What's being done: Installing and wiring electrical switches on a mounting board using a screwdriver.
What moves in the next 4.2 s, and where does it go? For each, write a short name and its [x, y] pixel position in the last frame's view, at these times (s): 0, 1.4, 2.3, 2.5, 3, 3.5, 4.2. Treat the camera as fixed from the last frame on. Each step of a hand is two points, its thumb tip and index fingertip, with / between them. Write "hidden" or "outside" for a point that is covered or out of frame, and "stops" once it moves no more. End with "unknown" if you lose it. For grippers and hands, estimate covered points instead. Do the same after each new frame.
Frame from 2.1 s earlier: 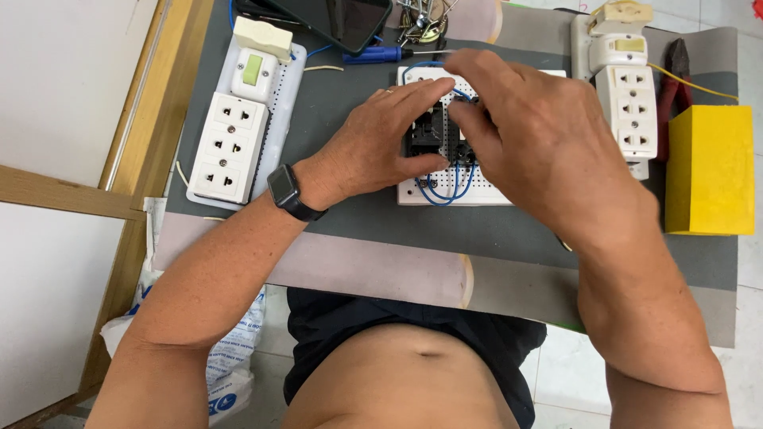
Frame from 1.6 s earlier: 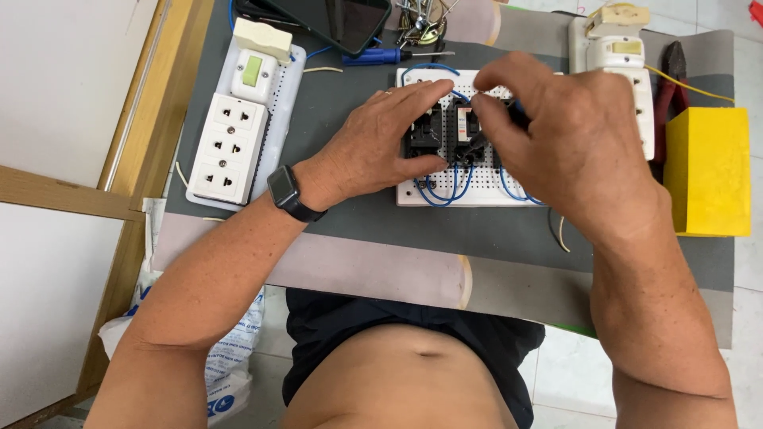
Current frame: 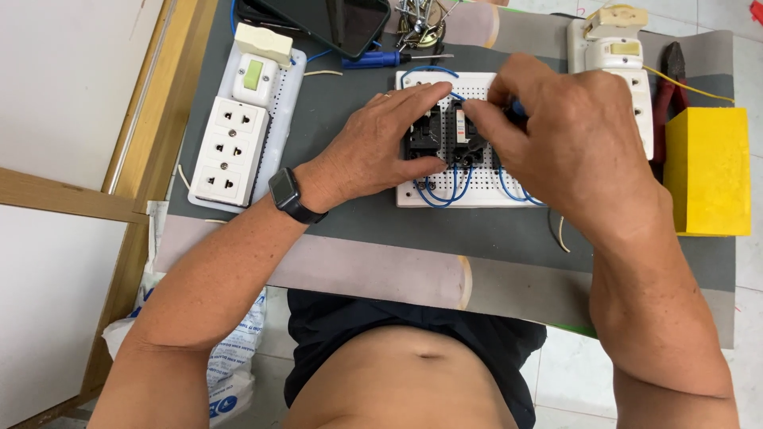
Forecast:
black and blue screwdriver: [508, 118] [501, 112] [492, 127] [504, 111] [499, 119] [495, 115] [502, 110]
right hand: [487, 107]/[496, 90] [477, 101]/[482, 77] [493, 135]/[465, 87] [482, 116]/[480, 79] [479, 110]/[479, 87] [486, 110]/[471, 73] [493, 110]/[474, 67]

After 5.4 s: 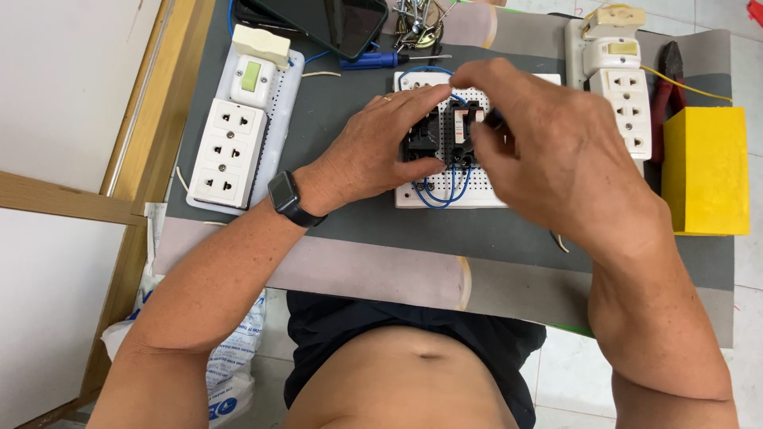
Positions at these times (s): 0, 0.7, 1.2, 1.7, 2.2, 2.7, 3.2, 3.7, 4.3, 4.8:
black and blue screwdriver: [494, 120] [507, 113] [494, 119] [496, 116] [495, 121] [485, 124] [492, 131] [502, 118] [500, 118] [478, 130]
right hand: [489, 117]/[467, 74] [488, 98]/[483, 86] [489, 122]/[469, 74] [497, 119]/[469, 69] [498, 123]/[473, 77] [499, 133]/[464, 91] [502, 117]/[492, 89] [505, 117]/[478, 75] [482, 108]/[471, 77] [483, 119]/[461, 91]

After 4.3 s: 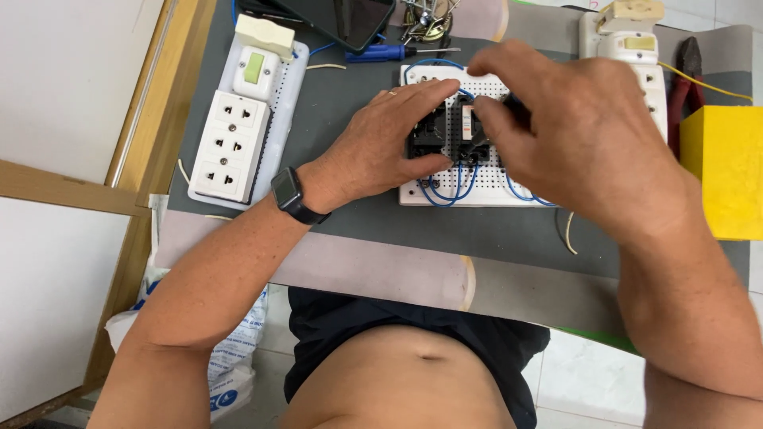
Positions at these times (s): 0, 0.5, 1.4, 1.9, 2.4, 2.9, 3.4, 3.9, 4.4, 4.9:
black and blue screwdriver: [510, 112] [487, 124] [494, 131] [497, 126] [508, 120] [513, 116] [516, 116] [508, 113] [509, 117] [513, 108]
left hand: [440, 165]/[456, 83] [439, 164]/[456, 84] [441, 163]/[458, 85] [441, 165]/[456, 86] [438, 166]/[455, 84] [454, 170]/[478, 104] [456, 173]/[477, 106] [427, 177]/[460, 76] [430, 174]/[457, 77] [426, 174]/[457, 70]
right hand: [491, 102]/[481, 68] [492, 113]/[470, 83] [509, 111]/[484, 76] [499, 90]/[492, 76] [515, 121]/[486, 70] [505, 116]/[497, 88] [489, 101]/[492, 88] [506, 113]/[484, 74] [495, 111]/[481, 86] [489, 108]/[478, 65]

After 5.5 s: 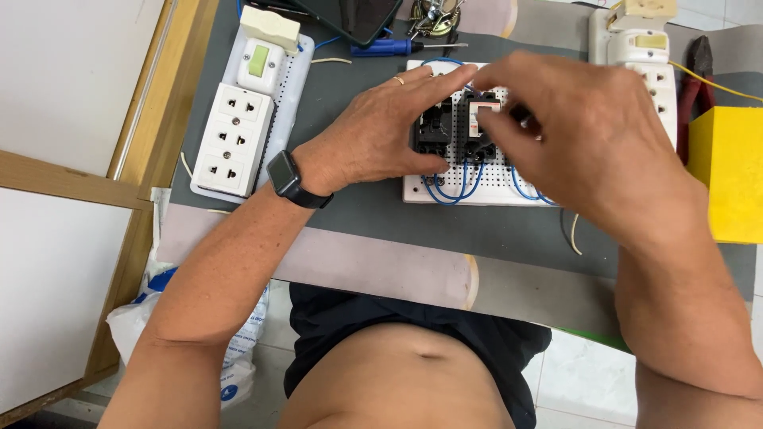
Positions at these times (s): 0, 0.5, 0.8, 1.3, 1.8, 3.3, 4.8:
left hand: [434, 172]/[471, 71] [436, 171]/[468, 69] [435, 170]/[467, 71] [436, 170]/[465, 73] [436, 171]/[467, 75] [435, 171]/[464, 77] [442, 403]/[448, 368]
right hand: [498, 109]/[488, 79] [498, 90]/[494, 68] [512, 110]/[493, 73] [518, 113]/[486, 64] [510, 98]/[485, 64] [493, 87]/[492, 69] [495, 91]/[495, 80]

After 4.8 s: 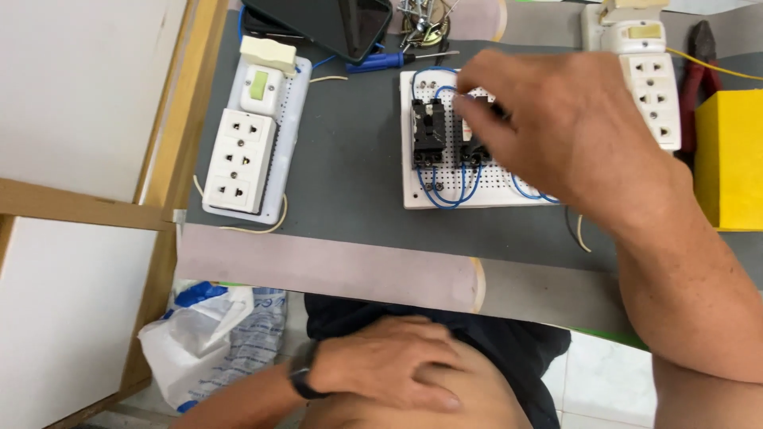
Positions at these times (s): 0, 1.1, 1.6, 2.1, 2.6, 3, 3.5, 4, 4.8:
black and blue screwdriver: [496, 112] [489, 109] [485, 111] [493, 112] [503, 115] [515, 104] [487, 130] [499, 117] [498, 120]
left hand: [447, 408]/[455, 373] [435, 174]/[436, 81] [432, 171]/[436, 90] [422, 174]/[423, 76] [431, 169]/[431, 81] [450, 161]/[441, 71] [427, 173]/[426, 83] stops
right hand: [474, 97]/[471, 86] [473, 98]/[465, 88] [487, 108]/[456, 80] [486, 107]/[466, 86] [487, 104]/[475, 79] [503, 94]/[493, 68] [491, 133]/[454, 93] [485, 119]/[475, 93] [477, 117]/[464, 89]

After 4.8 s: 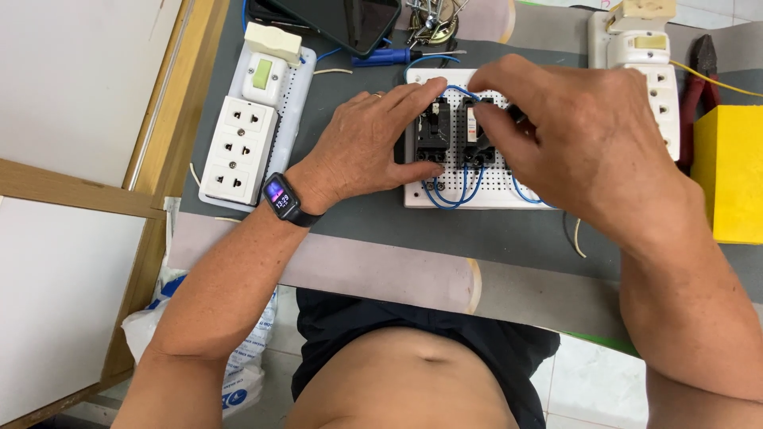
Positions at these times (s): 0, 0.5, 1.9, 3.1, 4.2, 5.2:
right hand: [493, 112]/[482, 82] [512, 119]/[483, 75] [487, 108]/[478, 86] [484, 102]/[477, 85] [490, 108]/[488, 95] [499, 121]/[461, 75]

